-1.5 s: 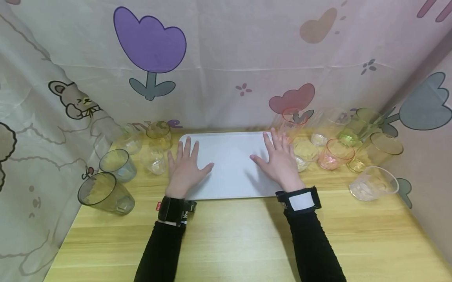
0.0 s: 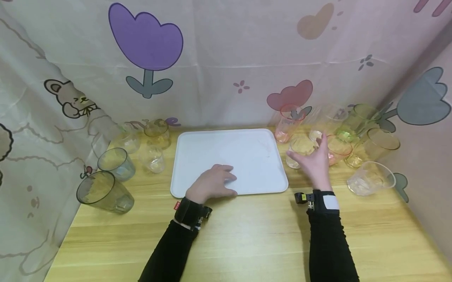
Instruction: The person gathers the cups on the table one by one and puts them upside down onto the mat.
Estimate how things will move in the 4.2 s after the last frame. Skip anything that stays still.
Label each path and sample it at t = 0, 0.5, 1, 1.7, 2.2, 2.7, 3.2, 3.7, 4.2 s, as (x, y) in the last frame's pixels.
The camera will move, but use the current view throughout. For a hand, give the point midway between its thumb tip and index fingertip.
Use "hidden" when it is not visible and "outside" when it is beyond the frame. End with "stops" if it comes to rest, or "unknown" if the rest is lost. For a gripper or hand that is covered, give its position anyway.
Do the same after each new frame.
small clear cup: (299, 150) (299, 150) (300, 151) (300, 151) (298, 146) (276, 144) (249, 150) (240, 152) (239, 153)
left hand: (239, 189) (240, 195) (240, 197) (240, 198) (240, 192) (243, 170) (239, 158) stops
right hand: (313, 141) (313, 144) (308, 148) (308, 149) (310, 141) (288, 139) (263, 146) (255, 148) (253, 149)

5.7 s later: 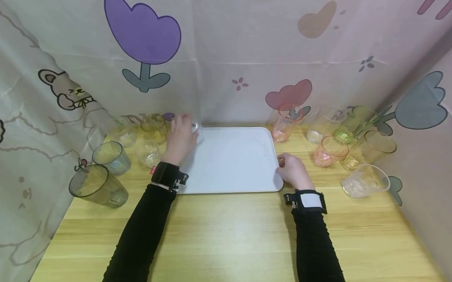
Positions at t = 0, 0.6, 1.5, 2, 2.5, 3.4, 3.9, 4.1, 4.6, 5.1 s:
left hand: (196, 123) (193, 125) (191, 124) (220, 135) (244, 172) (250, 194) stops
right hand: (283, 164) (284, 164) (284, 164) (284, 165) (284, 165) (280, 157) (293, 127) (302, 120) (302, 116) (297, 118)

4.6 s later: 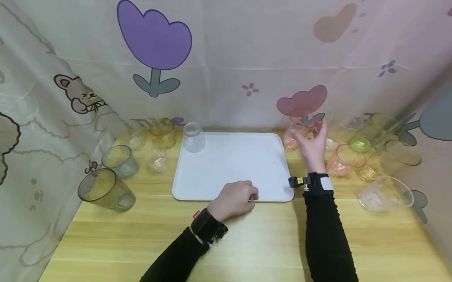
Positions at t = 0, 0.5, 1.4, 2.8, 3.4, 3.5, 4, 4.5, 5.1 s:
tall pink cup: (297, 130) (296, 130) (298, 130) (251, 135) (240, 142) (240, 142) (234, 141) (209, 138) (189, 138)
left hand: (258, 204) (257, 205) (257, 204) (241, 155) (239, 153) (239, 152) (233, 148) (211, 138) (193, 131)
right hand: (315, 123) (309, 124) (311, 124) (272, 129) (254, 132) (254, 132) (273, 129) (287, 136) (292, 152)

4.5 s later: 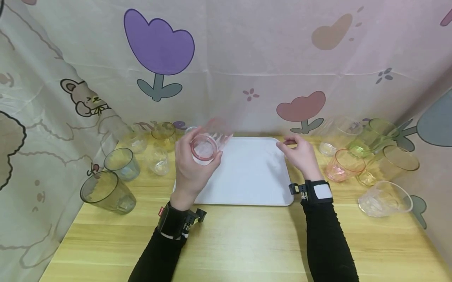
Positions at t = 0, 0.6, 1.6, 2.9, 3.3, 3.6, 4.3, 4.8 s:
tall pink cup: (210, 141) (191, 140) (191, 149) (190, 154) stops
left hand: (212, 141) (195, 134) (194, 143) (188, 141) (200, 138) (226, 149) (263, 199) (259, 207)
right hand: (287, 140) (292, 156) (290, 163) (289, 155) (313, 135) (337, 136) (362, 149) (364, 154)

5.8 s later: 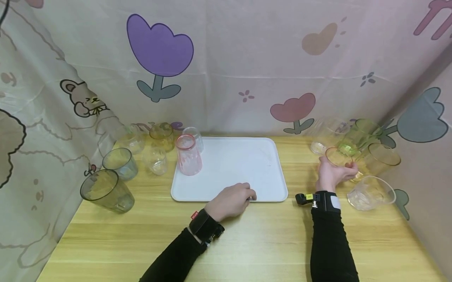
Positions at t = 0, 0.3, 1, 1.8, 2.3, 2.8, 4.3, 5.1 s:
short pink cup: (336, 161) (336, 161) (324, 151) (278, 144) (252, 152) (245, 157) (223, 147) (202, 162)
left hand: (256, 202) (255, 202) (255, 202) (253, 178) (248, 164) (246, 162) (225, 149) (207, 161)
right hand: (345, 159) (344, 159) (341, 150) (293, 135) (263, 145) (255, 149) (282, 153) (286, 166)

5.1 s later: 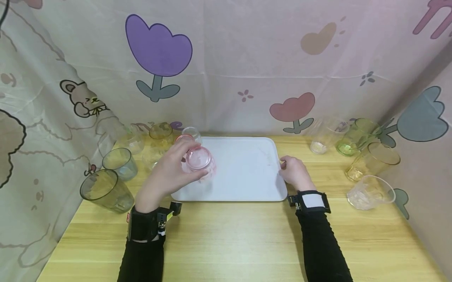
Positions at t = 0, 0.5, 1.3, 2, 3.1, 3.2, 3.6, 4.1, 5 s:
short pink cup: (201, 162) (191, 177) (185, 181) stops
left hand: (206, 161) (195, 170) (187, 173) (189, 175) (227, 169) (232, 174) (241, 188) (241, 198) (239, 203)
right hand: (286, 166) (286, 169) (286, 169) (286, 169) (286, 169) (286, 169) (286, 168) (283, 167) (324, 137)

